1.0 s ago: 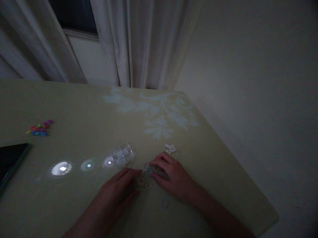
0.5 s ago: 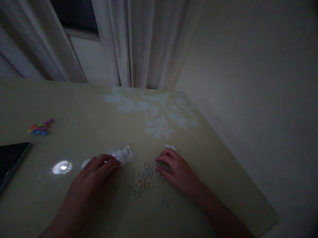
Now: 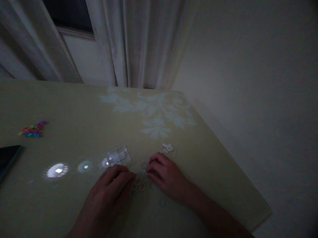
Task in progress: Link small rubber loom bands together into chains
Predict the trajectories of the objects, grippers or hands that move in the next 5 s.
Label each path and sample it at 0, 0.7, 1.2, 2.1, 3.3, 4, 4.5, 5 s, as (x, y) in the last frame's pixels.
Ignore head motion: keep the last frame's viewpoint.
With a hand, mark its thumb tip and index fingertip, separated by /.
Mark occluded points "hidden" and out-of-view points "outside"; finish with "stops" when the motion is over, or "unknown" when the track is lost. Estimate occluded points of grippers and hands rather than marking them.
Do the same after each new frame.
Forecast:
bunch of light blue loom bands: hidden (132, 173) (131, 174) (126, 173) (134, 181) (132, 179) (139, 187) (135, 184)
left hand: (130, 180)/(135, 179) (128, 176)/(134, 170) (131, 174)/(134, 171) (128, 173)/(128, 170) (133, 179)/(135, 177) (131, 178)/(135, 176) (135, 184)/(140, 184) (129, 185)/(136, 182)
right hand: (147, 174)/(146, 174) (143, 176)/(142, 177) (146, 173)/(145, 174) (135, 201)/(138, 193) (146, 185)/(148, 186) (156, 197)/(158, 194) (158, 198)/(157, 195) (147, 181)/(146, 179)

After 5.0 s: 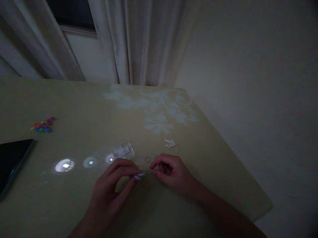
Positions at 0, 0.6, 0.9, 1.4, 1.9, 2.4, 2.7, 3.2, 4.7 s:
bunch of light blue loom bands: (140, 176) (139, 175) (144, 180) (135, 170) (144, 179) (136, 172) (122, 163) (124, 161) (141, 175)
left hand: (134, 176)/(140, 174) (135, 172)/(140, 172) (140, 178)/(147, 176) (131, 169)/(135, 167) (143, 176)/(149, 173) (134, 172)/(139, 168) (123, 162)/(123, 159) (121, 163)/(123, 157) (136, 175)/(144, 171)
right hand: (151, 173)/(150, 172) (154, 175)/(155, 174) (147, 178)/(148, 178) (141, 185)/(140, 181) (148, 176)/(148, 175) (159, 157)/(157, 158) (152, 165)/(151, 163) (138, 179)/(138, 170) (146, 175)/(142, 174)

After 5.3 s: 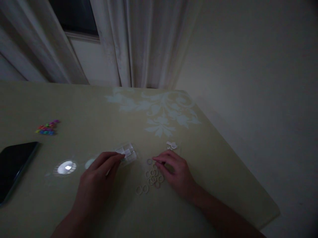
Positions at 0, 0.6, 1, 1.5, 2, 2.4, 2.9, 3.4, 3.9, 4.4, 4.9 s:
bunch of peach loom bands: hidden hidden hidden (147, 176) (138, 174) (138, 177) (142, 178) (142, 181) (138, 175) (143, 181) (143, 179)
left hand: (119, 161)/(124, 158) (126, 172)/(135, 168) (135, 183)/(139, 189) (138, 180)/(148, 176) (135, 175)/(139, 170) (136, 175)/(144, 172) (139, 178)/(144, 176) (140, 178)/(145, 177) (137, 174)/(139, 172) (140, 179)/(146, 179) (140, 178)/(144, 177)
right hand: (157, 163)/(152, 160) (160, 169)/(160, 167) (161, 172)/(160, 171) (153, 175)/(155, 178) (146, 196)/(147, 191) (148, 191)/(148, 188) (148, 177)/(148, 175) (152, 178)/(152, 177) (158, 170)/(157, 169) (157, 175)/(157, 173) (153, 192)/(154, 186)

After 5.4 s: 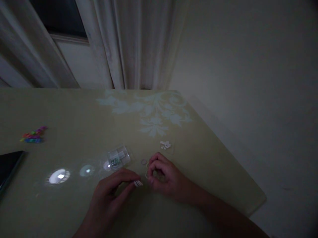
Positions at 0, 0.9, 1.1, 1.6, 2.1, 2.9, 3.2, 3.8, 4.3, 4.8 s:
bunch of peach loom bands: (138, 183) (126, 154) stops
bunch of purple and pink loom bands: hidden hidden hidden hidden (141, 172) (141, 178) (135, 178) (142, 189) (141, 189) (148, 195)
left hand: (135, 181)/(140, 181) (115, 159)/(127, 156) (116, 159)/(130, 156) (131, 179)/(139, 172) (133, 180)/(138, 176) (136, 179)/(142, 177) (134, 178)/(137, 175) (141, 185)/(148, 185) (139, 186)/(144, 187) (141, 195)/(151, 194)
right hand: (148, 184)/(149, 181) (156, 158)/(155, 157) (154, 159)/(153, 157) (153, 161)/(153, 159) (142, 174)/(142, 170) (143, 177)/(145, 177) (159, 176)/(160, 174) (153, 180)/(153, 179) (155, 188)/(154, 187) (148, 189)/(148, 186)

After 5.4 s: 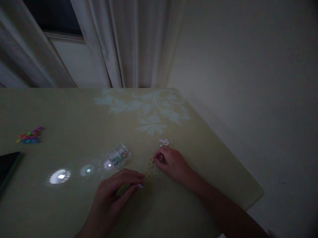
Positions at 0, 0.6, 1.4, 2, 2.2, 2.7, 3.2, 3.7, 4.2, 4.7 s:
bunch of purple and pink loom bands: (140, 186) (140, 185) (139, 185) (130, 176) (133, 177) (140, 183) (139, 180) (133, 178) (135, 180) (145, 179)
left hand: (136, 183)/(141, 186) (137, 182)/(140, 185) (137, 182)/(143, 181) (127, 174)/(132, 174) (129, 175)/(135, 176) (134, 181)/(140, 179) (135, 180)/(141, 175) (131, 179)/(134, 176) (133, 179)/(139, 178) (134, 184)/(145, 180)
right hand: (155, 160)/(156, 159) (159, 158)/(159, 158) (141, 183)/(142, 179) (140, 180)/(140, 176) (142, 181)/(142, 177) (140, 182)/(140, 179) (141, 179)/(141, 177) (148, 171)/(147, 168) (147, 175)/(145, 174) (142, 180)/(141, 178)

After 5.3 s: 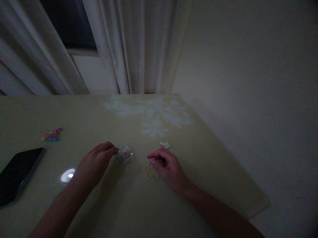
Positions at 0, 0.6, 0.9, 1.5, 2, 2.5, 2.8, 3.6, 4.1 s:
bunch of purple and pink loom bands: (130, 163) (118, 151) stops
bunch of yellow loom bands: (151, 173) (151, 173) (151, 173) (146, 172) (146, 174) (146, 175) (143, 172) (145, 174) (145, 178)
left hand: (112, 154)/(119, 154) (141, 172)/(149, 170) (140, 169)/(142, 173) (139, 174)/(146, 170) (138, 175)/(146, 171) (138, 176)/(146, 171) (137, 173)/(142, 171) (139, 175)/(145, 171) (140, 175)/(147, 171)
right hand: (151, 161)/(148, 158) (153, 162)/(150, 159) (155, 161)/(154, 162) (145, 170)/(147, 170) (145, 171)/(146, 172) (144, 172)/(145, 173) (151, 161)/(150, 161) (149, 167)/(151, 170) (145, 174)/(146, 174)

